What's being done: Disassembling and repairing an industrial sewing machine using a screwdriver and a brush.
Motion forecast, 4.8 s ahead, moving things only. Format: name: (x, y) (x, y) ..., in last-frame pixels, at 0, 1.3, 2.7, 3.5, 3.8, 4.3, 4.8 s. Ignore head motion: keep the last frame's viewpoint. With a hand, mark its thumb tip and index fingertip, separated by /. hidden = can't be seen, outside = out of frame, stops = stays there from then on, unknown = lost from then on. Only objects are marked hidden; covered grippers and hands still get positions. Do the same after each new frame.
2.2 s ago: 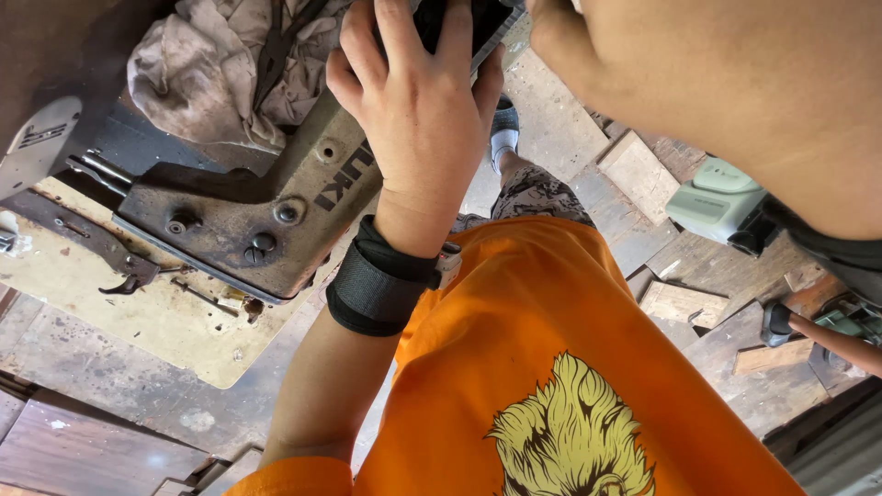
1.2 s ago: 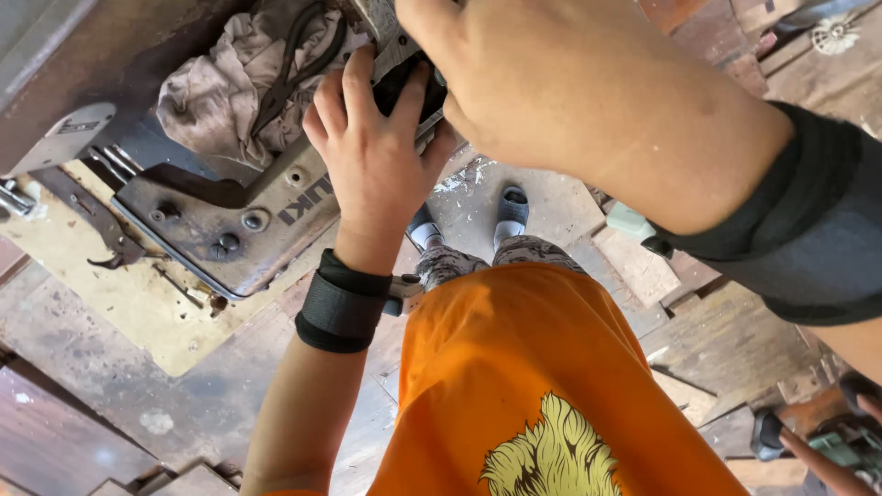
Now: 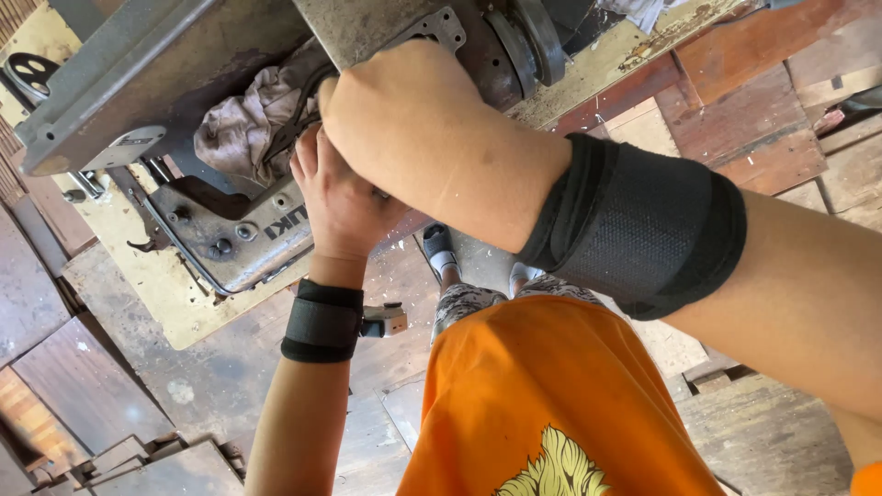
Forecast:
black-handled screwdriver: hidden (676, 105) (194, 286) (264, 208) (266, 186) (259, 176) (279, 170)
needle-nose pliers: (295, 124) (295, 124) hidden (322, 25) (500, 159) (432, 113) (409, 111)
left hand: (414, 167)/(372, 123) (299, 154)/(266, 118) (202, 288)/(174, 270) (269, 214)/(251, 181) (276, 189)/(249, 162) (280, 160)/(266, 145) (305, 153)/(283, 140)
right hand: (368, 140)/(368, 111) (664, 114)/(673, 111) (360, 117)/(359, 103) (404, 76)/(408, 93) (515, 180)/(535, 173) (437, 133)/(460, 117) (408, 126)/(437, 113)

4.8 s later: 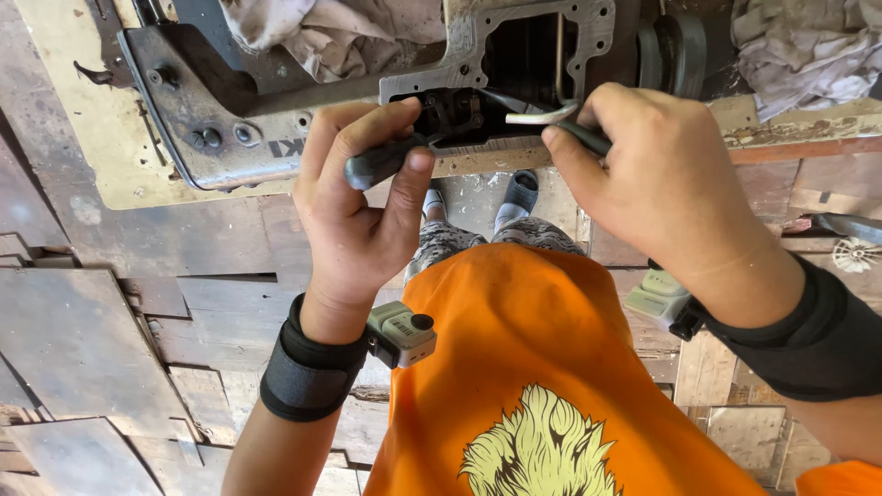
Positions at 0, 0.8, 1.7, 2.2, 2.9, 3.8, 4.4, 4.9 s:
black-handled screwdriver: (389, 157) (414, 148) (413, 160) (415, 165) (413, 159) (414, 156) (411, 154) (410, 143)
needle-nose pliers: (565, 125) (552, 122) (545, 125) stops
left hand: (429, 147)/(408, 119) (448, 144)/(431, 106) (434, 154)/(432, 108) (433, 159)/(432, 121) (434, 152)/(426, 121) (438, 152)/(433, 126) (442, 146)/(434, 134) (436, 146)/(414, 97)
right hand: (549, 138)/(593, 138) (537, 135)/(583, 135) (534, 136)/(583, 139) (534, 136)/(582, 136) stops

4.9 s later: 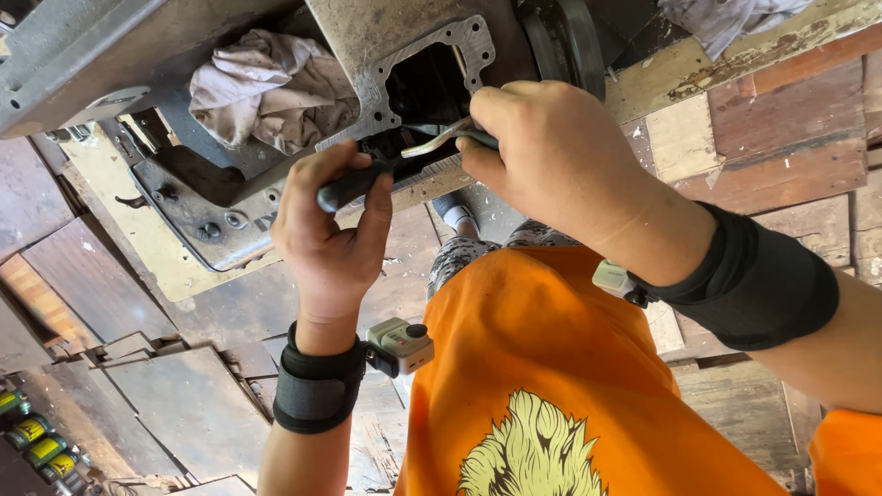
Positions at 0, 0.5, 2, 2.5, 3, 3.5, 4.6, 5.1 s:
black-handled screwdriver: (356, 183) (362, 174) (354, 167) (368, 167) (362, 168) (353, 174) (386, 161) (379, 163)
left hand: (383, 179)/(344, 147) (376, 182)/(339, 166) (367, 185)/(318, 154) (374, 177)/(343, 172) (353, 189)/(340, 176) (360, 181)/(328, 166) (392, 185)/(364, 174) (371, 183)/(343, 168)

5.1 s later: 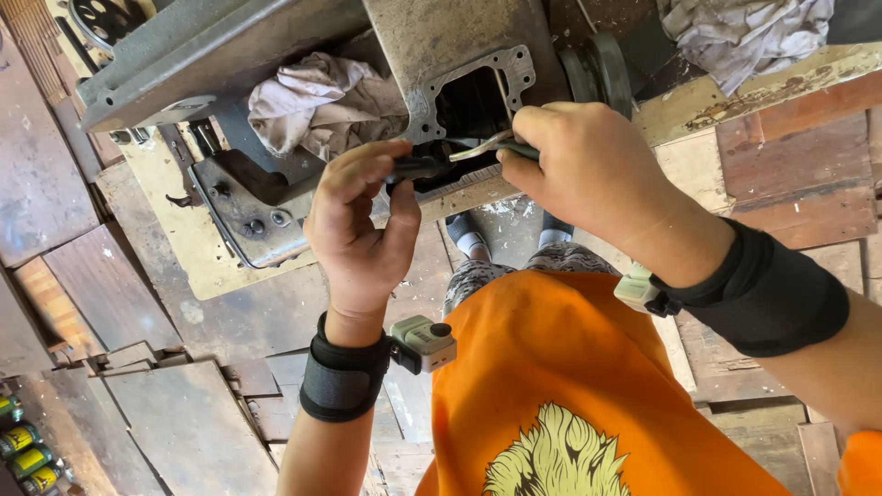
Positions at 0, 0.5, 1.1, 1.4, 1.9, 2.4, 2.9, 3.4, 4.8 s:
left hand: (408, 185)/(386, 168) (420, 179)/(406, 168) (417, 179)/(408, 174) (428, 178)/(405, 182) (439, 181)/(413, 178) (436, 182)/(411, 173) (425, 184)/(410, 174) (422, 183)/(408, 172) (411, 176)/(403, 170)

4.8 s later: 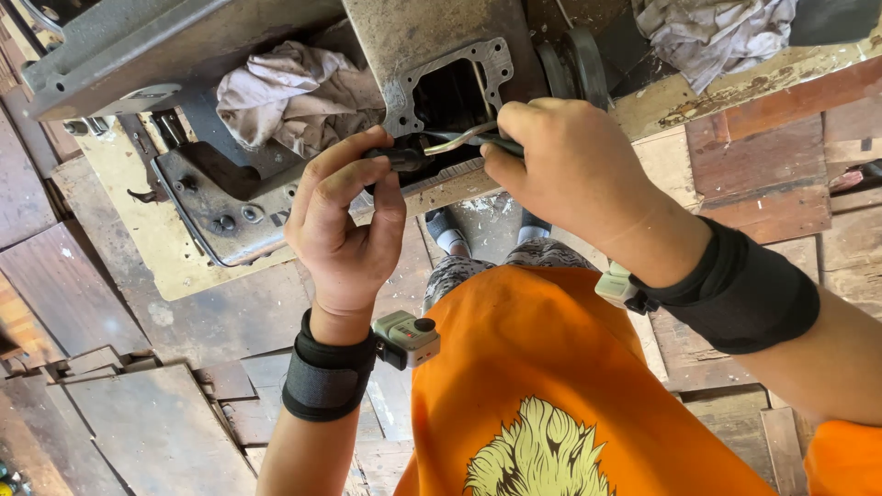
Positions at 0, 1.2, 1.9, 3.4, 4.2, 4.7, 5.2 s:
black-handled screwdriver: (398, 158) (406, 191) (470, 181) (462, 162) (440, 196) (809, 16) hidden
needle-nose pliers: (491, 139) (638, 51) hidden hidden hidden (689, 39) (689, 39)
left hand: (388, 170)/(380, 164) (415, 203)/(372, 172) (436, 210)/(399, 144) (428, 206)/(368, 126) (422, 204)/(355, 121) (420, 234)/(368, 195) (399, 239)/(352, 200)
right hand: (488, 150)/(522, 144) (645, 75)/(668, 73) (479, 225)/(497, 195) (483, 194)/(473, 179) (443, 210)/(458, 197) (843, 62)/(867, 30) (695, 59)/(704, 43)

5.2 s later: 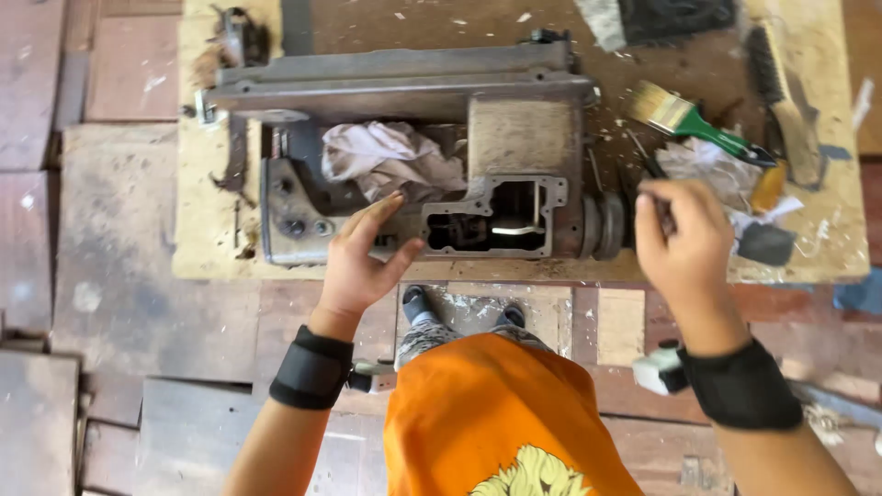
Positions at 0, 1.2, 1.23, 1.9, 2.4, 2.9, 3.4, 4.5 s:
needle-nose pliers: (627, 193) (627, 193) (627, 193) (627, 193) (627, 193) (614, 212) (691, 166) (620, 124)
bent metal oil tube: (533, 227) (508, 230) (511, 231) (506, 218) (500, 245) stops
left hand: (416, 243)/(397, 200) (407, 230)/(402, 184) (409, 230)/(405, 184) (427, 236)/(430, 214) (449, 241)/(447, 228) (443, 243)/(441, 235) (444, 258)/(442, 250) (437, 271)/(437, 256)
right hand: (640, 196)/(646, 188) (476, 250)/(466, 238) (476, 252)/(467, 240) (470, 241)/(458, 222) (637, 230)/(641, 219) (623, 236)/(639, 214) (728, 164)/(718, 182) (666, 132)/(689, 127)

